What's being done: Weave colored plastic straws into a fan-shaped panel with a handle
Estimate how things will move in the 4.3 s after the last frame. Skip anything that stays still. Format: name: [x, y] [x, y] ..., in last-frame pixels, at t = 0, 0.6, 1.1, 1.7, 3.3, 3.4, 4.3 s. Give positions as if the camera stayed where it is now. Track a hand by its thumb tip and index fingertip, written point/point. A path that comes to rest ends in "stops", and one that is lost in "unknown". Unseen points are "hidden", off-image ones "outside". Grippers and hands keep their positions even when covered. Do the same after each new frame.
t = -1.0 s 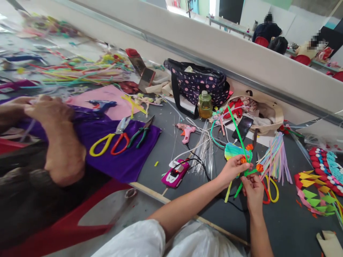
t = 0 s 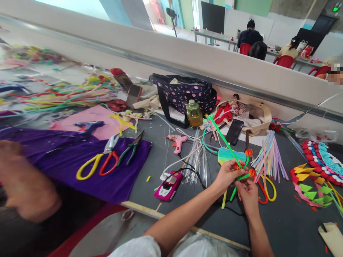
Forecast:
green pipe-cleaner stem with orange flowers: [236, 158] [240, 158] [241, 160] [241, 167] [237, 145] [238, 143] [243, 145]
small orange flower: [236, 167] [240, 162] [241, 162] [236, 158] [238, 150] [238, 148] [245, 149]
scissors with red and yellow handles: [264, 186] [264, 186] [264, 186] [264, 184] [270, 204] [268, 210] [249, 187]
left hand: [247, 172]/[243, 165] [245, 166]/[245, 160] [244, 164]/[242, 160] [240, 161]/[238, 159] [242, 150]/[238, 147] [243, 150]/[239, 146] [248, 153]/[245, 148]
right hand: [236, 181]/[239, 183] [243, 177]/[245, 180] [246, 176]/[245, 175] [256, 180]/[255, 178] [279, 225]/[272, 203] [272, 224]/[263, 206] [248, 183]/[244, 181]

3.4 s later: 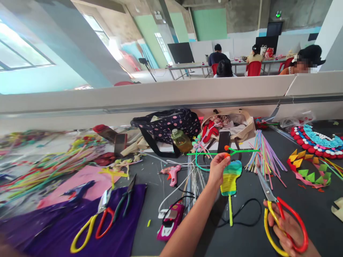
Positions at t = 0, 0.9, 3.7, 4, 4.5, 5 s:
green pipe-cleaner stem with orange flowers: [227, 153] [232, 152] [263, 155] [273, 160] [270, 159] [267, 157]
small orange flower: [227, 158] [232, 156] [238, 152] [236, 154] [220, 161] [221, 171]
scissors with red and yellow handles: [275, 207] [251, 191] [266, 185] [283, 172] [264, 202] [263, 209]
left hand: [230, 158]/[227, 155] [235, 159]/[232, 155] [239, 154]/[237, 151] [237, 155]/[238, 153] [220, 163]/[221, 160] [223, 175]/[223, 169]
right hand: [277, 220]/[268, 205] [244, 187]/[243, 187] [260, 174]/[261, 170] [278, 169]/[280, 166] [260, 205]/[262, 194] [281, 167]/[284, 161]

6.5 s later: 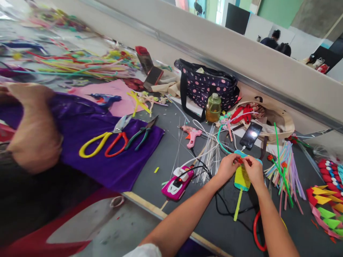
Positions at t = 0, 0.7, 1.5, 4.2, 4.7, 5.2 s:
blue and yellow woven fan panel with handle: [242, 176] [243, 174] [245, 178] [249, 179] stops
scissors with red and yellow handles: [260, 221] [260, 221] [260, 221] [260, 221] [260, 221] [271, 214]
left hand: [238, 165]/[242, 160] [237, 165]/[238, 153] [248, 169]/[245, 156] [243, 164]/[247, 160] [245, 168]/[244, 159] [246, 168]/[244, 158]
right hand: [244, 160]/[242, 161] [246, 159]/[245, 161] [250, 159]/[249, 162] [201, 150]/[191, 150] [268, 154]/[265, 148] [266, 226]/[268, 212]

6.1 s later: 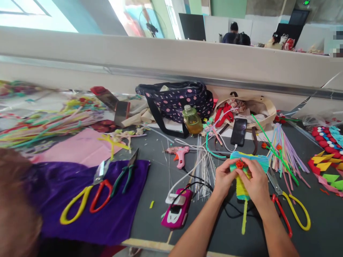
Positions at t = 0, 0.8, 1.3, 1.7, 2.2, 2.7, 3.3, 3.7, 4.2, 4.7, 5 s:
right hand: [240, 169]/[241, 161] [247, 169]/[241, 165] [246, 169]/[244, 165] [243, 170]/[242, 166] [245, 170]/[243, 167] [250, 165]/[247, 162] [247, 167]/[244, 165] [246, 166]/[244, 166] [249, 164]/[245, 167] [249, 163]/[246, 165] [245, 165]/[243, 165]

